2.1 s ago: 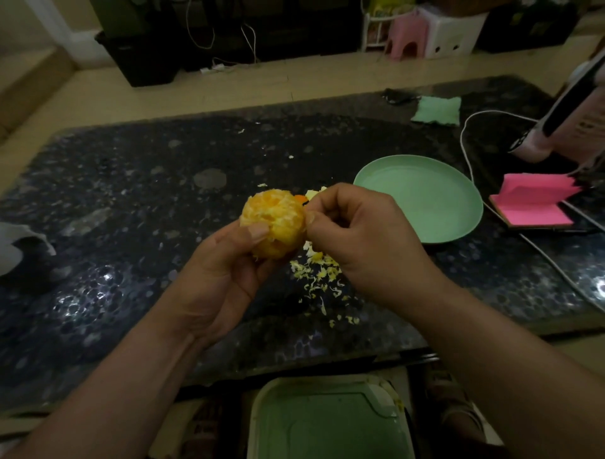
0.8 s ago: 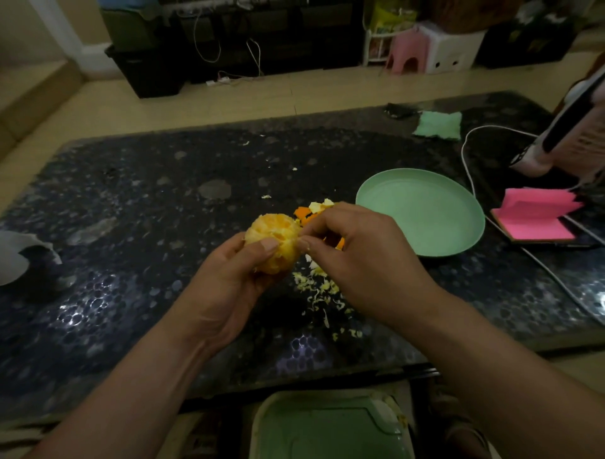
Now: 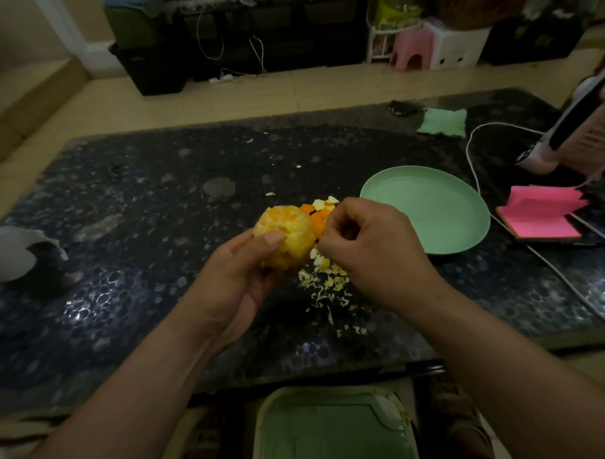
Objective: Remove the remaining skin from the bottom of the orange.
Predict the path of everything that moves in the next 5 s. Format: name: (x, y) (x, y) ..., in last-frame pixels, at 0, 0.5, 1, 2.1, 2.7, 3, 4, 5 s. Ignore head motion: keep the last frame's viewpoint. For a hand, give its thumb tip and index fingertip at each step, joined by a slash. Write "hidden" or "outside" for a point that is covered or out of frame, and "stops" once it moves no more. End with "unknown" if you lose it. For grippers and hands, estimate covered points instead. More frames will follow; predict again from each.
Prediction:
peeled orange: (285, 236) (283, 247) (283, 246) (291, 262) (293, 277) (294, 275) (276, 257) (283, 246)
left hand: (274, 238)/(294, 230) (296, 257)/(280, 229) (301, 271)/(278, 219) (300, 295)/(295, 233) (298, 309)/(302, 250) (295, 308)/(301, 247) (272, 247)/(284, 253) (279, 238)/(294, 235)
right hand: (326, 236)/(331, 242) (333, 244)/(331, 241) (311, 244)/(308, 232) (320, 251)/(316, 246) (319, 266)/(321, 269) (324, 256)/(325, 259) (314, 256)/(330, 262) (305, 250)/(306, 241)

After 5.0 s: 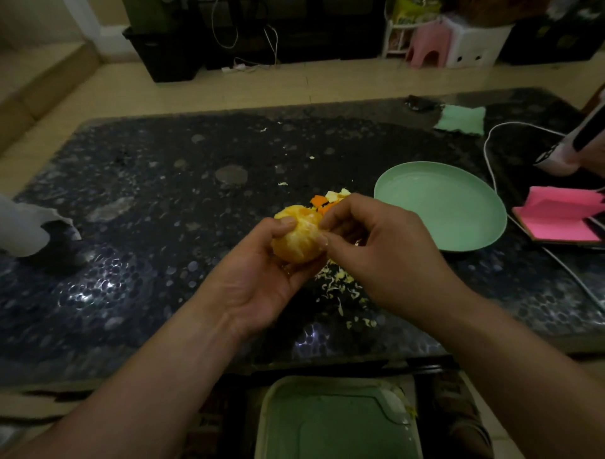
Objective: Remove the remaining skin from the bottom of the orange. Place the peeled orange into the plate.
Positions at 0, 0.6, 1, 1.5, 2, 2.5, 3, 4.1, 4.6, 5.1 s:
peeled orange: (298, 234) (294, 227) (295, 227) (300, 225) (286, 212) (268, 210) (280, 214) (280, 222) (294, 230) (298, 224)
left hand: (295, 225)/(308, 225) (307, 229)/(286, 214) (305, 219)/(295, 219) (294, 218)/(310, 215) (277, 201)/(296, 203) (256, 198)/(280, 209) (261, 201)/(304, 215) (270, 209)/(289, 220) (293, 224)/(305, 219) (310, 227)/(293, 213)
right hand: (322, 238)/(323, 229) (327, 231)/(325, 235) (323, 230)/(327, 230) (328, 223)/(331, 224) (333, 223)/(337, 226) (344, 225)/(333, 229) (303, 233)/(317, 220) (347, 251)/(348, 246) (319, 235)/(322, 227) (335, 227)/(335, 233)

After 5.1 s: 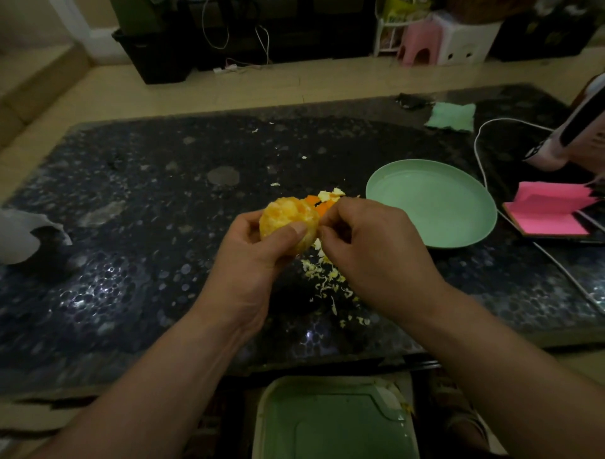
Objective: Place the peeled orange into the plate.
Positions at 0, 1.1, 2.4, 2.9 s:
peeled orange: (288, 224) (274, 228) (365, 225) (439, 178)
left hand: (300, 228)/(284, 214) (261, 213)/(302, 231) (318, 203)/(341, 234) (311, 200)/(319, 209)
right hand: (326, 227)/(326, 233) (334, 237)/(341, 246) (347, 236)/(361, 207) (420, 191)/(441, 170)

